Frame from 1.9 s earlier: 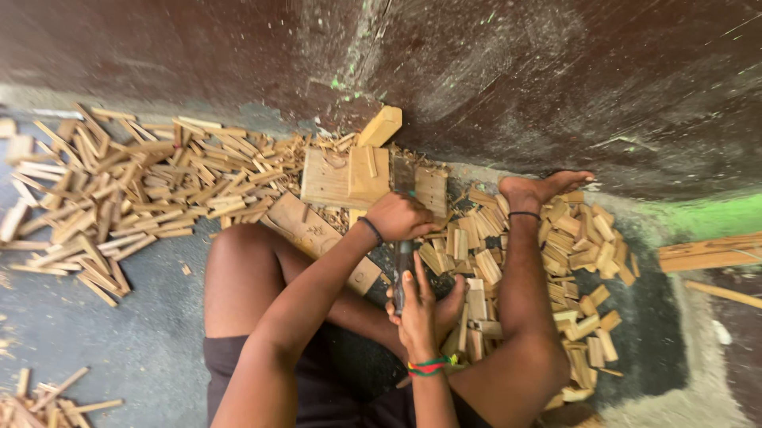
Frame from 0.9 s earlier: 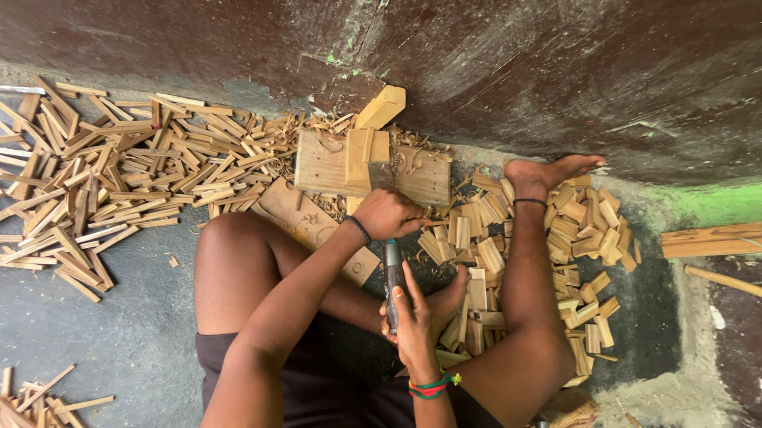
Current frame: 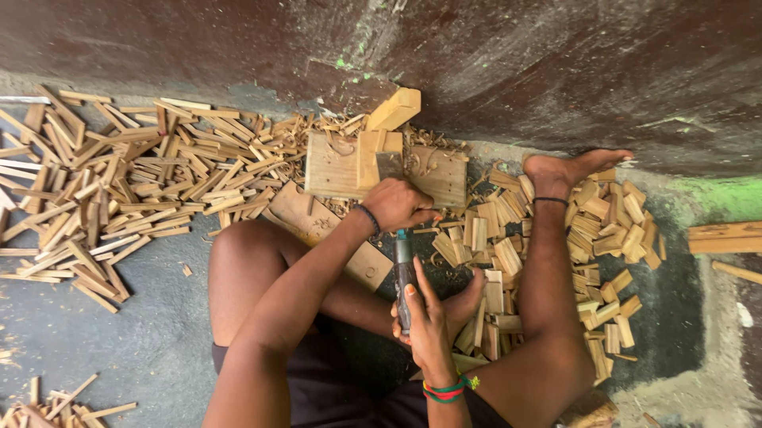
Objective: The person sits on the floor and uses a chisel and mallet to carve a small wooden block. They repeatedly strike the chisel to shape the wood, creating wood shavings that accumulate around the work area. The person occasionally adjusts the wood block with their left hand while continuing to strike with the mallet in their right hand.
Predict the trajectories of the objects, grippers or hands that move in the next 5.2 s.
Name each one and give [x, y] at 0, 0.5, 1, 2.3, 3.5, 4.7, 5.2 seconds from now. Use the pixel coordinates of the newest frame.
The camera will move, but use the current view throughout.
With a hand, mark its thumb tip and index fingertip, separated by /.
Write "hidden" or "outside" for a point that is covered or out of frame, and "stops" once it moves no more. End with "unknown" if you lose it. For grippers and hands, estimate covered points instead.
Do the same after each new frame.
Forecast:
wide chisel with teal blade and dark handle: [401, 243] [400, 236] [398, 208] [428, 244] [433, 250] [403, 249] [394, 213]
left hand: [437, 219]/[416, 215] [434, 212]/[410, 208] [442, 181]/[431, 175] [391, 182]/[387, 146] [415, 189]/[405, 134] [442, 234]/[422, 226] [443, 193]/[432, 187]
right hand: [409, 289]/[416, 261] [400, 285]/[413, 254] [398, 246]/[409, 218] [425, 284]/[437, 263] [431, 296]/[442, 272] [403, 297]/[417, 267] [387, 251]/[406, 222]

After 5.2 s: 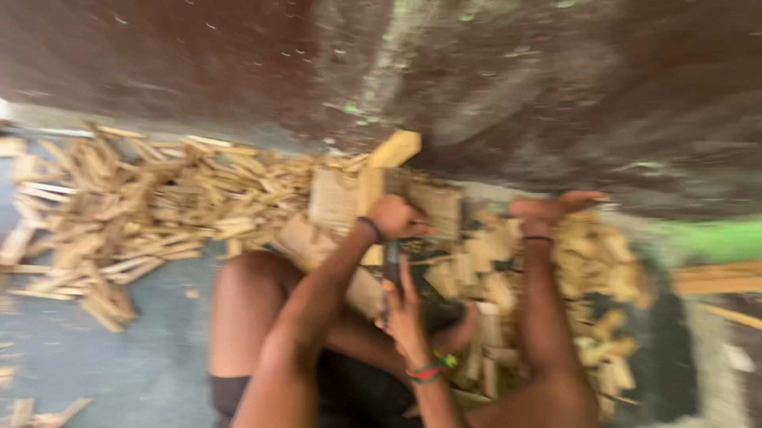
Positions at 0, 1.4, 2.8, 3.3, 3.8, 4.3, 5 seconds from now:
wide chisel with teal blade and dark handle: [392, 246] [433, 280] [419, 281] [404, 289] [406, 289] [405, 286] [396, 288]
left hand: [437, 228]/[427, 223] [390, 202]/[378, 173] [431, 256]/[424, 215] [437, 275]/[417, 271] [437, 277]/[419, 271] [433, 273]/[417, 266] [427, 271]/[406, 265]
right hand: [385, 282]/[403, 255] [428, 322]/[442, 303] [420, 330]/[431, 303] [410, 334]/[416, 307] [413, 336]/[419, 309] [410, 332]/[418, 306] [389, 335]/[408, 303]

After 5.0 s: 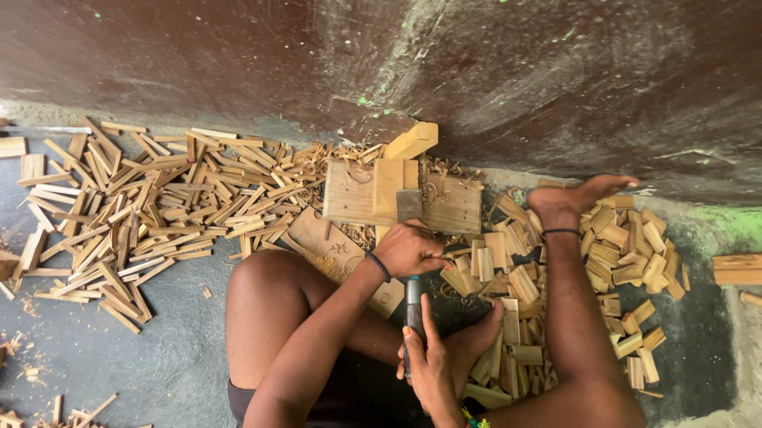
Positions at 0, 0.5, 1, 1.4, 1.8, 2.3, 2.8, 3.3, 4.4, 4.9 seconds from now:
wide chisel with teal blade and dark handle: [413, 283] [413, 244] [464, 260] [449, 275] [441, 268] [441, 268] [440, 271] [444, 279] [419, 286] [420, 287]
left hand: [446, 266]/[424, 259] [444, 220]/[430, 219] [413, 238]/[396, 209] [400, 212]/[386, 180] [413, 205]/[403, 176] [410, 200]/[403, 179] [403, 195]/[400, 159] [396, 204]/[390, 162] [453, 273]/[435, 267] [453, 275]/[434, 269]
right hand: [406, 331]/[425, 297] [405, 282]/[422, 252] [457, 306]/[473, 284] [437, 318]/[453, 296] [430, 312]/[447, 291] [431, 312]/[447, 291] [430, 315]/[446, 293] [439, 327]/[453, 301] [426, 338]/[434, 307] [427, 341]/[434, 309]

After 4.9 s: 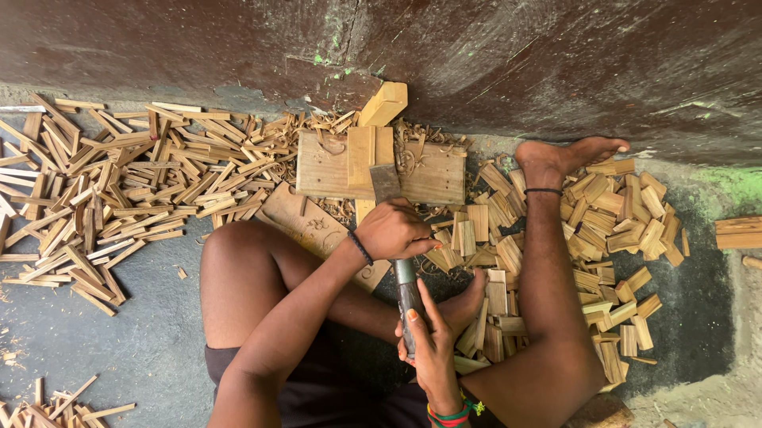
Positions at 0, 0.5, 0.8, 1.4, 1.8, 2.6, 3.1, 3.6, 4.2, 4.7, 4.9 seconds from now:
wide chisel with teal blade and dark handle: [402, 260] [403, 258] [399, 258] [391, 242] [384, 208] [418, 251] [421, 252] [418, 249] [406, 251] [394, 249] [392, 247]
left hand: [436, 246]/[416, 241] [433, 240]/[413, 237] [431, 238]/[412, 233] [424, 222]/[396, 218] [424, 192]/[411, 189] [455, 236]/[437, 230] [458, 232]/[440, 229] [454, 225]/[435, 224] [443, 225]/[416, 225] [434, 230]/[407, 227] [433, 228]/[407, 225]
right hand: [410, 314]/[419, 282] [411, 311]/[421, 280] [403, 311]/[413, 276] [385, 289]/[402, 256] [378, 252]/[396, 221] [425, 299]/[431, 265] [433, 299]/[437, 266] [430, 297]/[432, 263] [408, 305]/[418, 265] [392, 301]/[407, 264] [389, 299]/[405, 261]

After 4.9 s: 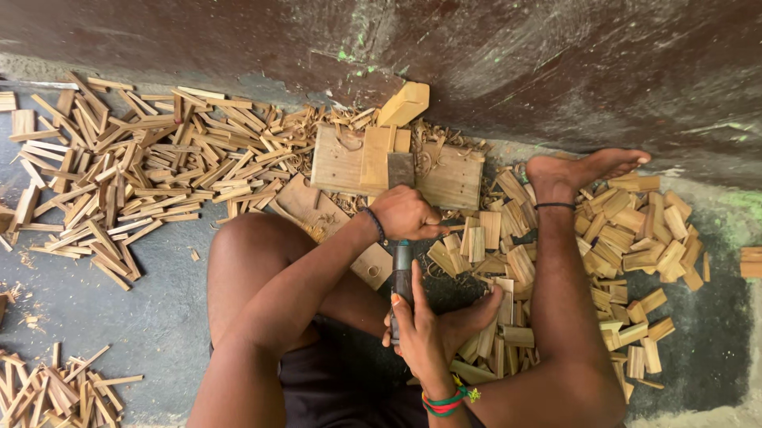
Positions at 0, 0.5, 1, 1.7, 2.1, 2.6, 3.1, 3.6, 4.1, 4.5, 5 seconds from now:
wide chisel with teal blade and dark handle: [402, 247] [405, 218] [412, 216] [409, 231] [397, 219] [421, 230] [451, 253] [443, 252] [436, 245] [410, 243] [402, 233]
left hand: [445, 232]/[419, 226] [446, 202]/[428, 196] [455, 202]/[438, 196] [450, 207]/[426, 209] [440, 191]/[408, 194] [421, 198]/[410, 178] [394, 187]/[393, 147] [399, 173]/[379, 131] [402, 174]/[377, 127] [449, 233]/[437, 218] [437, 220]/[418, 212]
right hand: [394, 299]/[414, 262] [396, 261]/[419, 230] [415, 256]/[422, 229] [409, 279]/[422, 245] [392, 265]/[411, 232] [420, 283]/[432, 254] [441, 299]/[454, 277] [435, 297]/[451, 276] [434, 297]/[445, 271] [419, 288]/[422, 260] [405, 280]/[415, 249]

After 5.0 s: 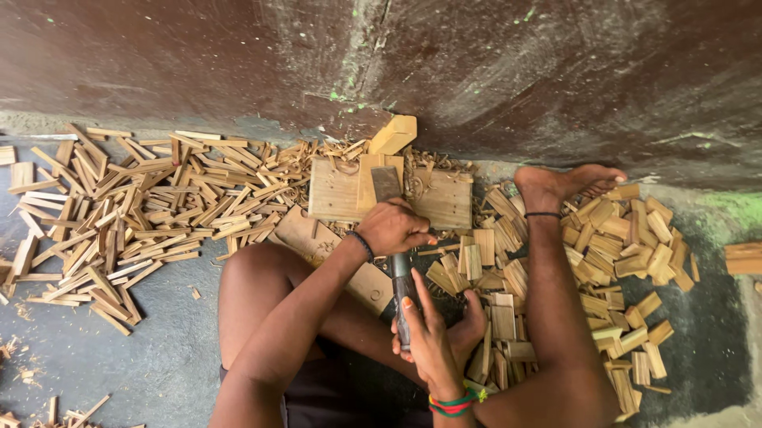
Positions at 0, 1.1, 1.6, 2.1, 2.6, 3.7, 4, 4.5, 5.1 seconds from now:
wide chisel with teal blade and dark handle: [399, 257] [459, 252] [432, 266] [433, 267] [437, 270] [402, 279] [398, 282] [394, 252] [509, 268]
left hand: [431, 242]/[413, 235] [372, 207]/[363, 187] [392, 192]/[388, 182] [383, 189]/[385, 159] [431, 236]/[423, 199] [441, 257]/[419, 252] [439, 261]/[415, 255] [436, 229]/[419, 226] [403, 230]/[394, 207]
right hand: [405, 303]/[413, 272] [449, 293]/[461, 273] [418, 313]/[437, 288] [420, 314]/[441, 289] [437, 325]/[449, 296] [397, 333]/[415, 296] [388, 335]/[411, 297] [380, 299]/[407, 266] [508, 306]/[490, 292]

